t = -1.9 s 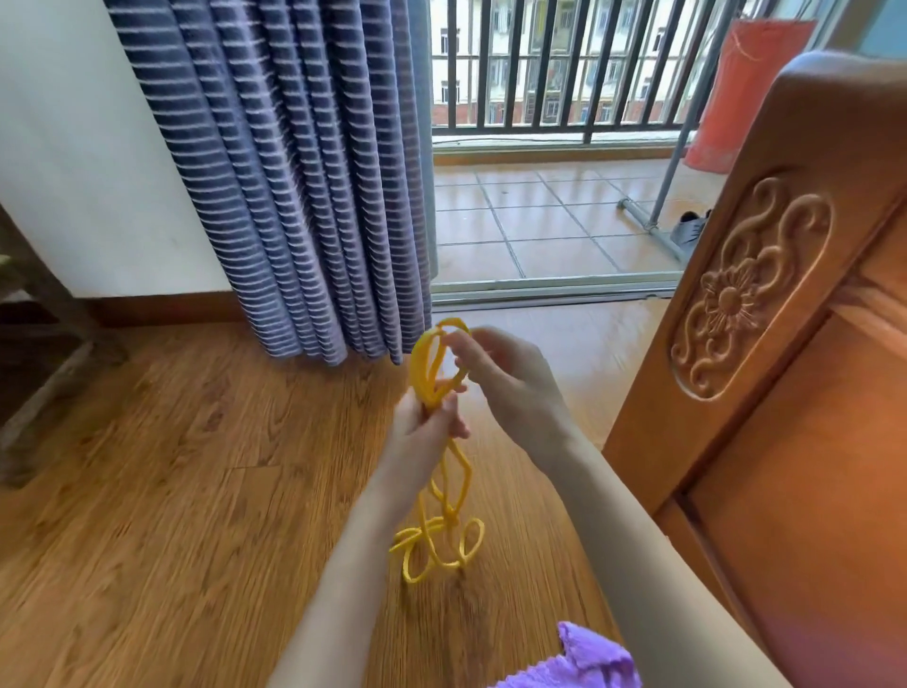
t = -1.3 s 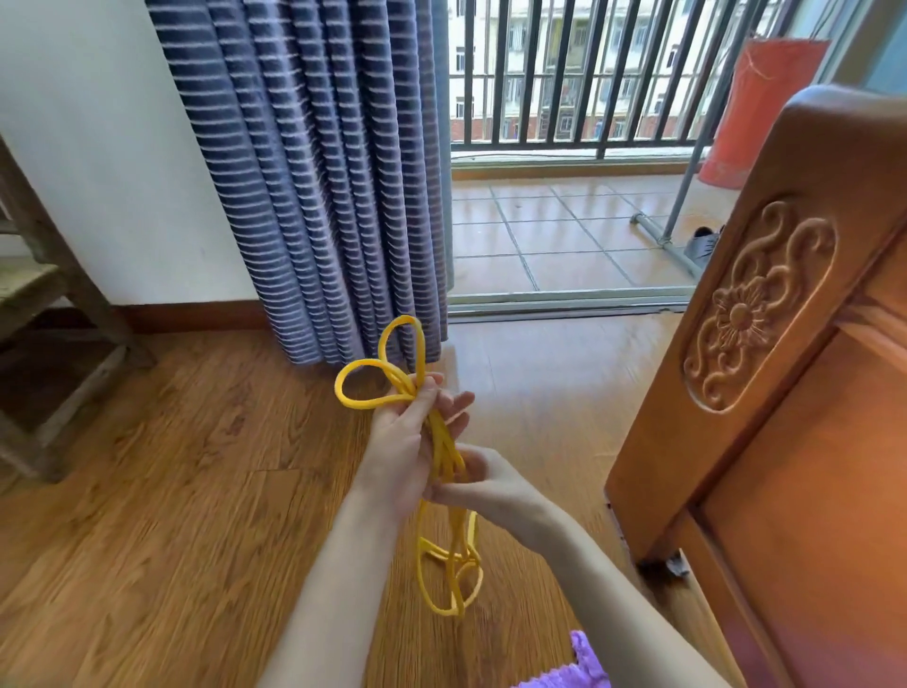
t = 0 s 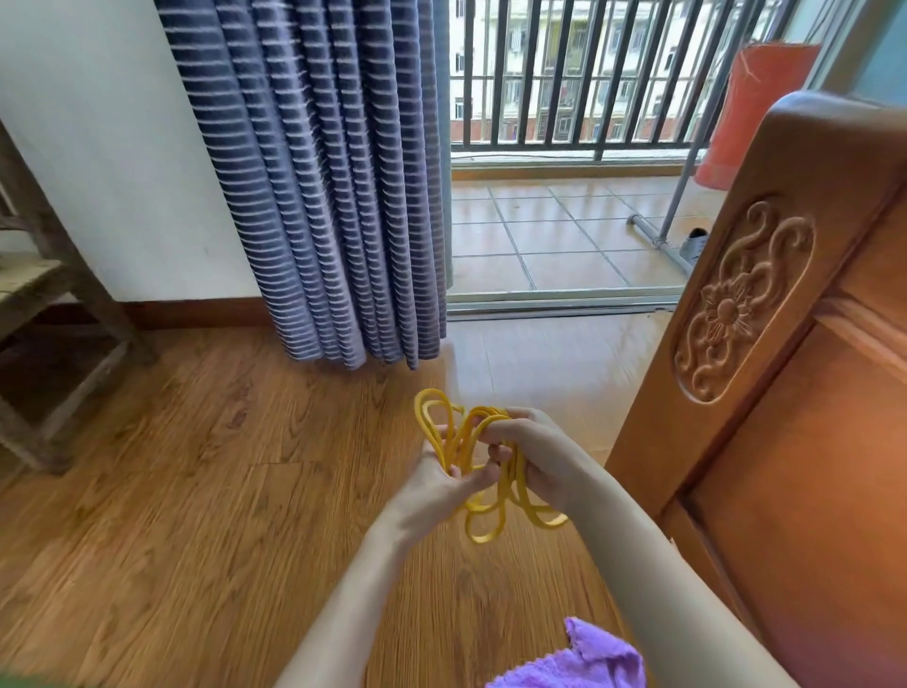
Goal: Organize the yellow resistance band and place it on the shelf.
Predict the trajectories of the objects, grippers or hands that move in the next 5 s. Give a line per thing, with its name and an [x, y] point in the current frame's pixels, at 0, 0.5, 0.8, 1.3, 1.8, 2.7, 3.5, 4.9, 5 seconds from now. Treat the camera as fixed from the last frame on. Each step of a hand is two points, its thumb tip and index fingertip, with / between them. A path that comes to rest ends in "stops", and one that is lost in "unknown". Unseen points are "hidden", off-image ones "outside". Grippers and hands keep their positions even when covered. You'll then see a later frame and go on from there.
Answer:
yellow resistance band: [479, 454] [486, 510] [456, 489] [432, 458] [483, 446] [557, 471] [523, 439] outside hidden
left hand: [513, 462]/[481, 431] [510, 489]/[516, 476] [477, 484]/[479, 477] [445, 437]/[450, 446] [504, 480]/[500, 460] [430, 432]/[448, 423] [405, 432]/[425, 426] outside unknown
right hand: [474, 441]/[466, 440] [448, 463]/[462, 469] [505, 440]/[499, 449] [486, 438]/[435, 458] [444, 465]/[479, 416] [555, 449]/[527, 423] [506, 417]/[495, 405] outside unknown

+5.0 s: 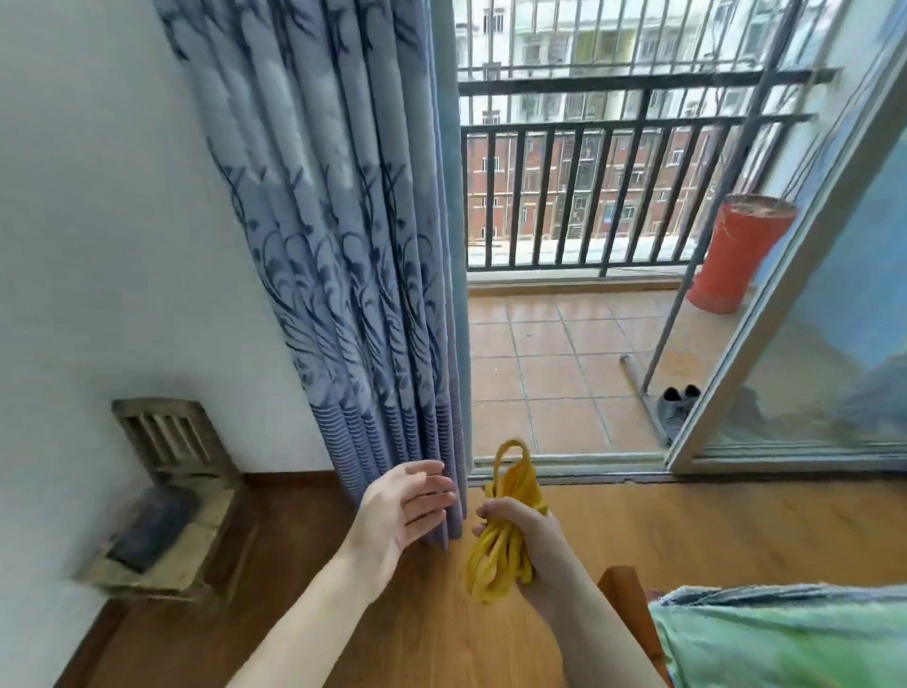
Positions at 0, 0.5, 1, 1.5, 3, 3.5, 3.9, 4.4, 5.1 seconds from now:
yellow resistance band: [506, 528] outside hidden hidden hidden hidden hidden hidden hidden
left hand: [423, 474]/[447, 470] outside/[32, 655] unknown
right hand: [476, 512]/[480, 507] [281, 652]/[285, 620] unknown

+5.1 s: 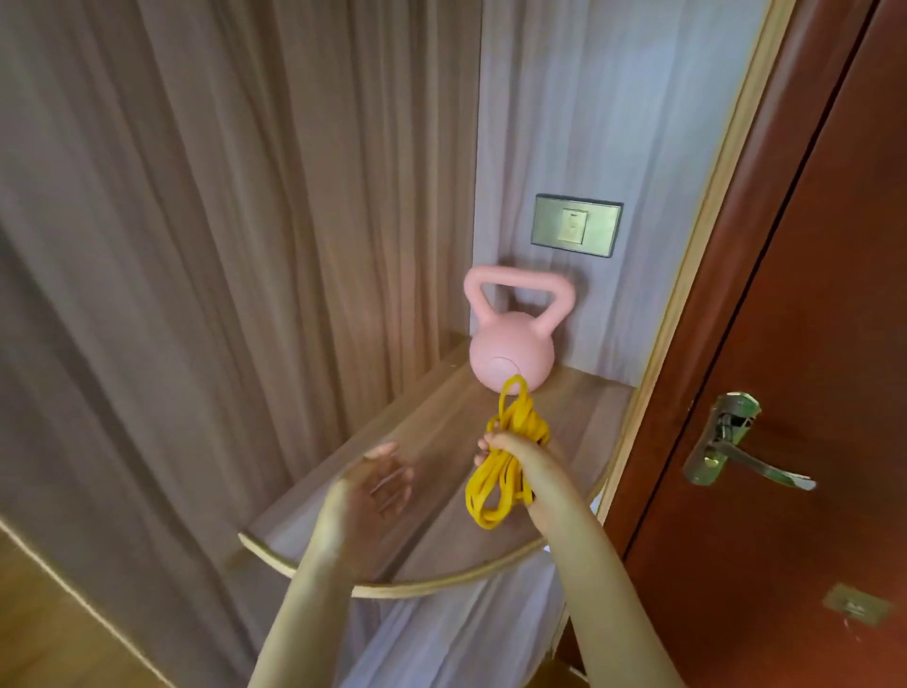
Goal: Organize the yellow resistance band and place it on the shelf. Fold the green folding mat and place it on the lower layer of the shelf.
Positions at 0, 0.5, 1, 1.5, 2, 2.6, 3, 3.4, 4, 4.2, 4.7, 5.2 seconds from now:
yellow resistance band: [507, 457] [480, 423] [431, 427] [439, 422] [474, 415] [499, 415] [499, 415] hidden hidden hidden hidden hidden
left hand: [385, 456]/[402, 446] [381, 416]/[393, 403] [367, 448]/[372, 432] [372, 467]/[378, 448] [366, 563]/[370, 536] [333, 642]/[342, 613] outside unknown
right hand: [484, 439]/[489, 428] [455, 416]/[470, 415] [410, 440]/[422, 382] [415, 429]/[424, 366] [508, 424]/[507, 392] [460, 475]/[448, 466] [354, 529]/[341, 541] outside unknown

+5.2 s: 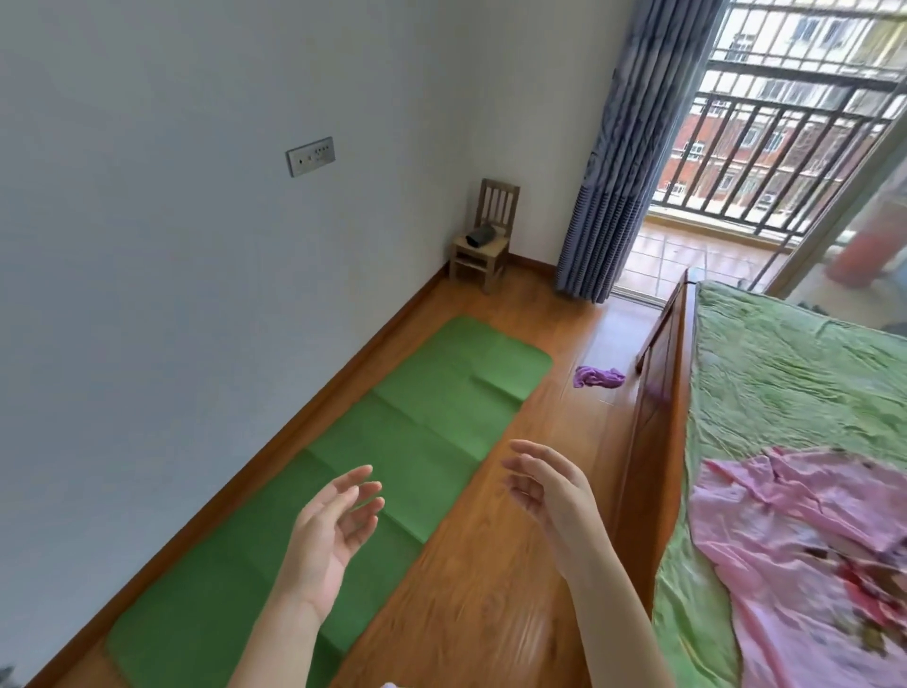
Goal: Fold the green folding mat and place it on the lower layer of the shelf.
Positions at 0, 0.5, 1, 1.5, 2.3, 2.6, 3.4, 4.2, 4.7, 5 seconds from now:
left hand: [360, 490]/[375, 472] [459, 326]/[471, 318] [514, 254]/[523, 249] [554, 227]/[561, 221] [516, 214]/[522, 207] [510, 221]/[515, 213] [508, 240]/[507, 235] [493, 349]/[495, 346] [490, 381]/[494, 376] [496, 395]/[492, 389]
right hand: [518, 458]/[503, 446] [577, 326]/[567, 318] [613, 264]/[607, 258] [635, 220]/[629, 215] [581, 211]/[574, 209] [570, 216]/[565, 214] [550, 227]/[545, 225] [514, 338]/[511, 337] [502, 379]/[497, 380] [501, 390]/[495, 392]

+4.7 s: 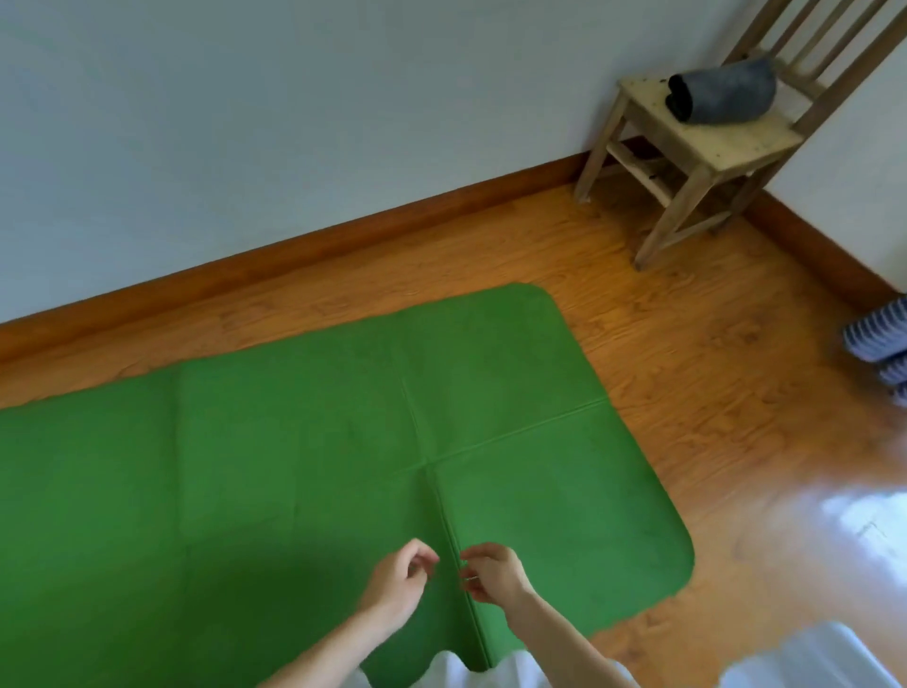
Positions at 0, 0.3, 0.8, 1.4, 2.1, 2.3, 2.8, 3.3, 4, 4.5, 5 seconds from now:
green and blue folding mat: [283, 504] [283, 504] [283, 504] [283, 504] [283, 504] [283, 504] [199, 476] [244, 433] [249, 417] [238, 423] [236, 413]
left hand: [422, 566]/[440, 563] [434, 597]/[441, 563] outside/[427, 593] outside/[443, 617] outside/[432, 620] outside/[382, 623] [195, 553]/[196, 575] [219, 421]/[215, 397] [259, 462]/[282, 409] [246, 468]/[291, 426] [269, 467]/[283, 393]
right hand: [477, 572]/[461, 561] [463, 582]/[446, 574] [469, 612]/[447, 587] outside/[445, 603] [492, 651]/[475, 612] [494, 613]/[483, 611] [431, 471]/[443, 461] [440, 372]/[443, 378] [436, 443]/[374, 418] [392, 467]/[333, 441] [401, 455]/[353, 424]

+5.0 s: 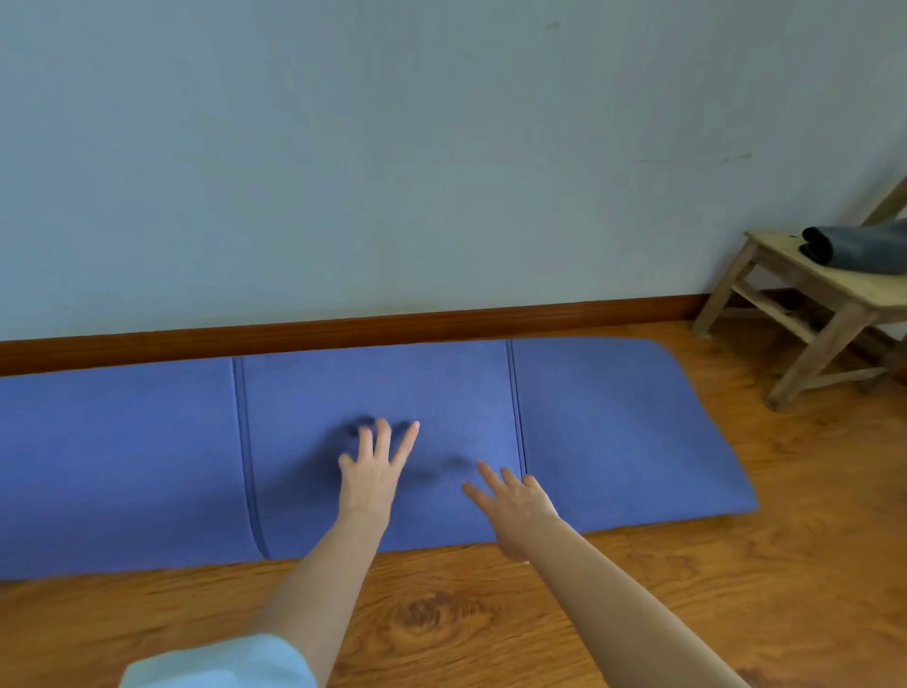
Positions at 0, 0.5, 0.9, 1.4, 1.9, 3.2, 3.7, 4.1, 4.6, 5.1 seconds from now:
green and blue folding mat: [333, 454] [313, 455] [328, 468] [323, 466] [332, 465] [393, 501] [432, 533] [408, 533] [385, 527] [441, 517]
left hand: [370, 492]/[409, 415] [357, 535]/[400, 480] [298, 588]/[307, 512] [300, 587]/[297, 509] [313, 555]/[292, 513] [321, 614]/[390, 547] [391, 679]/[411, 591] [373, 654]/[398, 583] [283, 661]/[339, 582] [429, 593]/[459, 549]
right hand: [506, 522]/[462, 471] [520, 547]/[478, 486] [556, 552]/[519, 489] [518, 563]/[472, 512] [481, 554]/[457, 510] [683, 608]/[610, 543] [693, 668]/[656, 583] [454, 601]/[435, 545] [469, 646]/[436, 592] [605, 645]/[570, 607]

